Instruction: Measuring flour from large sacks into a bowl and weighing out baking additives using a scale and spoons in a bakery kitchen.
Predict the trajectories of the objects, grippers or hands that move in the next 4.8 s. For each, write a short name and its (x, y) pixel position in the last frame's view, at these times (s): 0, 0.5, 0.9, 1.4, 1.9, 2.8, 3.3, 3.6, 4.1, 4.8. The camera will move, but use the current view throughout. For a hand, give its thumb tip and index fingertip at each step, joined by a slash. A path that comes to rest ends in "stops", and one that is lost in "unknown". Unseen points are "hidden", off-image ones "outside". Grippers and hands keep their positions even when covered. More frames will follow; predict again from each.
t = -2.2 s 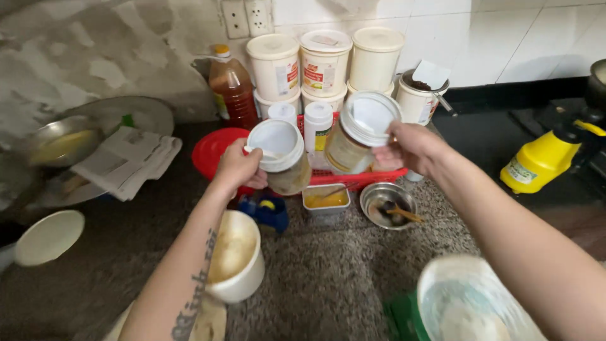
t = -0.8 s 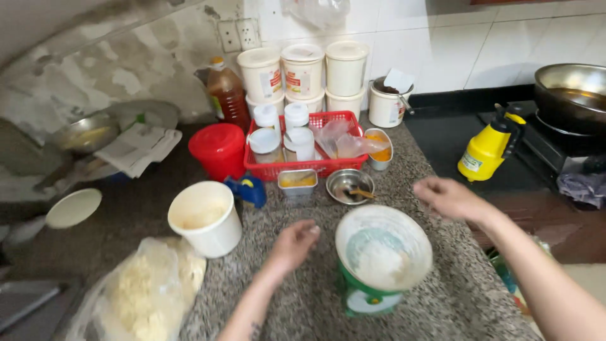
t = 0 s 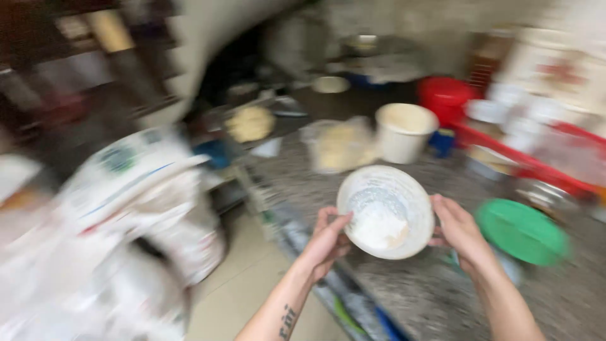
small white plastic bowl: (385, 212) outside outside outside outside outside outside outside outside outside
left hand: (347, 216)/(342, 214) outside outside outside outside outside outside outside outside outside
right hand: (435, 202)/(424, 201) (108, 287)/(109, 287) outside outside outside outside outside outside outside outside

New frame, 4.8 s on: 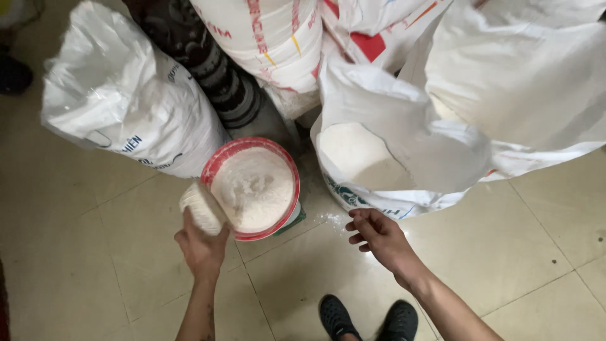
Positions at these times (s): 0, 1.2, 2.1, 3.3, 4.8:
small white plastic bowl: (204, 208) (389, 141) hidden hidden hidden
red plastic basin: (251, 189) (251, 189) (262, 195) (393, 169) hidden
left hand: (228, 227)/(187, 208) (388, 161)/(359, 130) (216, 199)/(212, 192) (253, 114)/(261, 107) unknown
right hand: (360, 218)/(349, 217) (436, 202)/(405, 208) (308, 186)/(316, 180) (591, 281)/(552, 252) unknown

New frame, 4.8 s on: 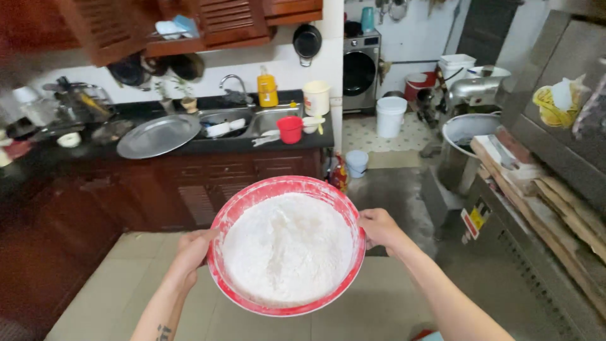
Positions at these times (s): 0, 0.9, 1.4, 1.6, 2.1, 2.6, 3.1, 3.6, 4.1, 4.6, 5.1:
red plastic basin: (286, 245) (405, 109) (444, 116) (452, 129) (458, 142) (442, 172) (451, 163) (454, 161) (464, 152) (465, 144) (455, 122)
left hand: (215, 237)/(221, 239) (373, 92)/(370, 100) (419, 105)/(418, 110) (435, 119)/(435, 122) (452, 130)/(450, 133) (463, 148)/(457, 150) (471, 132)/(468, 135) (473, 137)/(473, 139) (469, 143)/(472, 144) (470, 137)/(466, 138) (466, 117)/(467, 120)
right hand: (359, 228)/(353, 233) (452, 109)/(450, 114) (481, 122)/(480, 127) (485, 137)/(489, 142) (476, 163)/(482, 169) (443, 214)/(443, 218) (457, 213)/(457, 216) (465, 207)/(464, 206) (491, 177)/(484, 177) (496, 164)/(488, 162) (480, 140)/(467, 144)

